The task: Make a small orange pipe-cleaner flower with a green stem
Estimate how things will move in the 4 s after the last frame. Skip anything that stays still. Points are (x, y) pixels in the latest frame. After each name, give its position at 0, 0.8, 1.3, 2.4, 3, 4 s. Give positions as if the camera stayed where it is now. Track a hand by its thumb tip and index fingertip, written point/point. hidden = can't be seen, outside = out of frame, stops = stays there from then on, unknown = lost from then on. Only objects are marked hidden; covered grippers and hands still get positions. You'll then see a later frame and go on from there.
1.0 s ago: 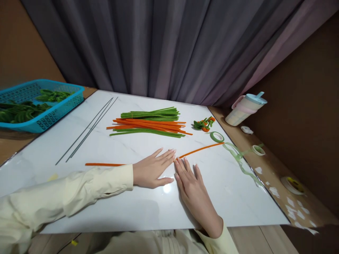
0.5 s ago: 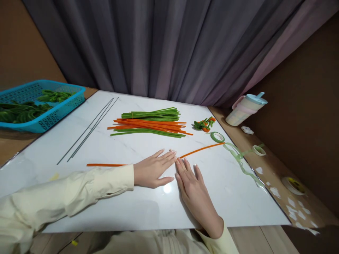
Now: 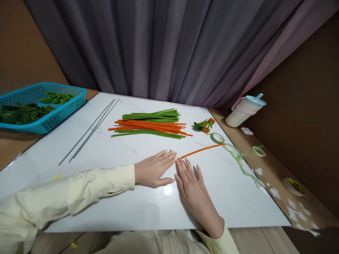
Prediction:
thin wooden stick: hidden hidden hidden hidden (183, 164) (194, 154)
left hand: (174, 182)/(178, 159) (174, 182)/(178, 159) (174, 183)/(179, 158) (176, 182)/(182, 158) (181, 180)/(185, 153) (174, 161)/(178, 161)
right hand: (176, 177)/(176, 161) (177, 176)/(177, 160) (175, 175)/(177, 158) (175, 174)/(182, 158) (187, 170)/(184, 159) (197, 173)/(187, 156)

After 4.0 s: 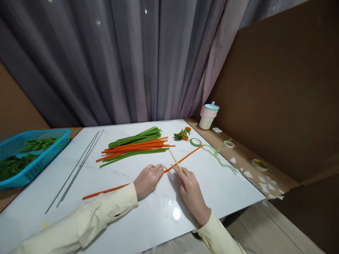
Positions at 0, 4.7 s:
thin wooden stick: (176, 162) (241, 151)

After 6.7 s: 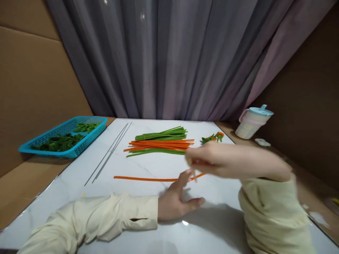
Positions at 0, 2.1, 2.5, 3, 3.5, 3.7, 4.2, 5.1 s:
long orange pipe cleaner: (189, 180) (113, 95) (138, 133) (143, 135) (142, 139) (143, 140) (139, 138) (137, 138)
thin wooden stick: (194, 174) (195, 183) (197, 158) (195, 171) (176, 181) (173, 180) (191, 180) (188, 176)
left hand: (203, 202)/(197, 174) (178, 204)/(181, 192) (185, 160)/(176, 177) (190, 176)/(185, 185) (173, 172)/(171, 176) (174, 172)/(175, 178) (175, 177)/(173, 183) (170, 170)/(173, 174)
right hand: (197, 167)/(199, 172) (162, 140)/(161, 142) (189, 174)/(169, 176) (200, 184)/(174, 161) (188, 185)/(170, 170) (189, 184)/(170, 171) (179, 183)/(166, 166) (183, 177)/(170, 169)

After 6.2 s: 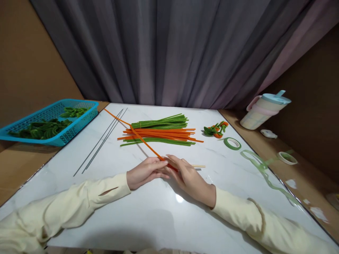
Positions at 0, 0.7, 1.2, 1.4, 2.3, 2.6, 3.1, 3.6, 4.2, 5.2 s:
long orange pipe cleaner: (131, 126) (131, 126) (128, 126) (126, 133) (141, 116) (127, 112) (147, 109) (153, 112) (151, 110) (152, 118)
thin wooden stick: (186, 166) (186, 165) (186, 165) (186, 166) (186, 166) (186, 167) (187, 169) (189, 173) (189, 173) (190, 165)
left hand: (170, 161)/(175, 168) (171, 164)/(169, 171) (172, 167)/(171, 171) (171, 165)/(167, 174) (168, 169)/(165, 178) (169, 170)/(163, 177) (167, 171)/(163, 179) (166, 173)/(163, 179) (167, 171)/(163, 179) (172, 165)/(166, 176)
right hand: (169, 170)/(165, 158) (171, 175)/(166, 166) (171, 172)/(168, 171) (169, 173)/(169, 172) (171, 175)/(170, 173) (170, 172)/(171, 174) (170, 173)/(171, 175) (172, 177)/(169, 170) (175, 176)/(170, 169) (175, 170)/(171, 164)

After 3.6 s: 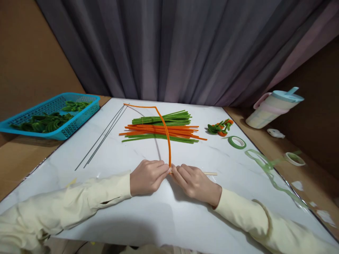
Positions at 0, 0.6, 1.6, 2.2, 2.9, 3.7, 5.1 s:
long orange pipe cleaner: (155, 107) (153, 105) (154, 114) (154, 115) (137, 113) (131, 115) (140, 127)
thin wooden stick: (192, 171) (192, 171) (193, 163) (197, 158) (194, 168) (194, 164) (219, 196)
left hand: (168, 170)/(164, 176) (169, 168)/(164, 176) (174, 163)/(168, 174) (172, 160)/(168, 169) (171, 167)/(168, 176) (171, 167)/(166, 177) (180, 181)/(176, 192)
right hand: (174, 174)/(171, 167) (177, 174)/(172, 166) (177, 168)/(173, 162) (176, 180)/(180, 176) (175, 169)/(182, 172) (177, 170)/(175, 166) (178, 198)/(177, 179)

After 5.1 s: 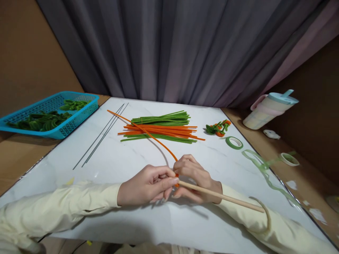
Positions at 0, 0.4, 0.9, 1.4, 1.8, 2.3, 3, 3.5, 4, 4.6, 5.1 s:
long orange pipe cleaner: (139, 127) (141, 127) (144, 127) (144, 129) (145, 123) (145, 119) stops
thin wooden stick: (216, 195) (209, 198) (211, 192) (210, 193) (207, 194) (196, 177) (194, 173) (194, 174) (193, 174) (191, 173) (191, 174)
left hand: (178, 180)/(174, 190) (174, 181)/(174, 189) (174, 177)/(173, 186) (177, 172)/(173, 187) (178, 176)/(174, 190) (176, 171)/(176, 181) (172, 171)/(172, 178) (173, 171)/(168, 175) (173, 171)/(168, 176) (172, 175)/(168, 180) (172, 176)/(165, 182)
right hand: (176, 196)/(175, 178) (175, 188)/(174, 181) (182, 184)/(172, 181) (187, 165)/(173, 175) (172, 167)/(175, 166) (180, 179)/(175, 164) (177, 173)/(167, 168) (179, 175)/(168, 163) (178, 174)/(173, 168) (174, 177)/(175, 180) (174, 175)/(175, 181)

